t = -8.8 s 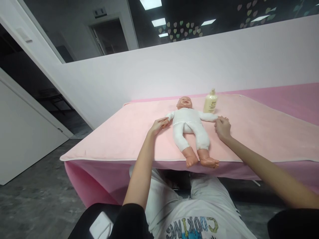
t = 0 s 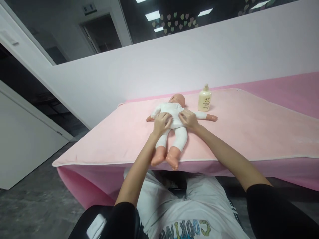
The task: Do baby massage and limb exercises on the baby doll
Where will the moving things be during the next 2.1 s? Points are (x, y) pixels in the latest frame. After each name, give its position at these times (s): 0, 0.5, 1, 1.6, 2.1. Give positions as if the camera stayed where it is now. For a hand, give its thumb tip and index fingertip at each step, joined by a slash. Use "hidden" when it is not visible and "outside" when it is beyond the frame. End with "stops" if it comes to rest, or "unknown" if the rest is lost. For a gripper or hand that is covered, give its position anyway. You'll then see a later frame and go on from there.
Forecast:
left hand: (172, 115)/(172, 116) (165, 117)/(167, 115) (166, 119)/(167, 121) (171, 115)/(172, 114) (172, 113)/(171, 115)
right hand: (179, 115)/(178, 116) (171, 120)/(176, 123) (177, 115)/(177, 110) (174, 114)/(174, 114) (177, 114)/(175, 114)

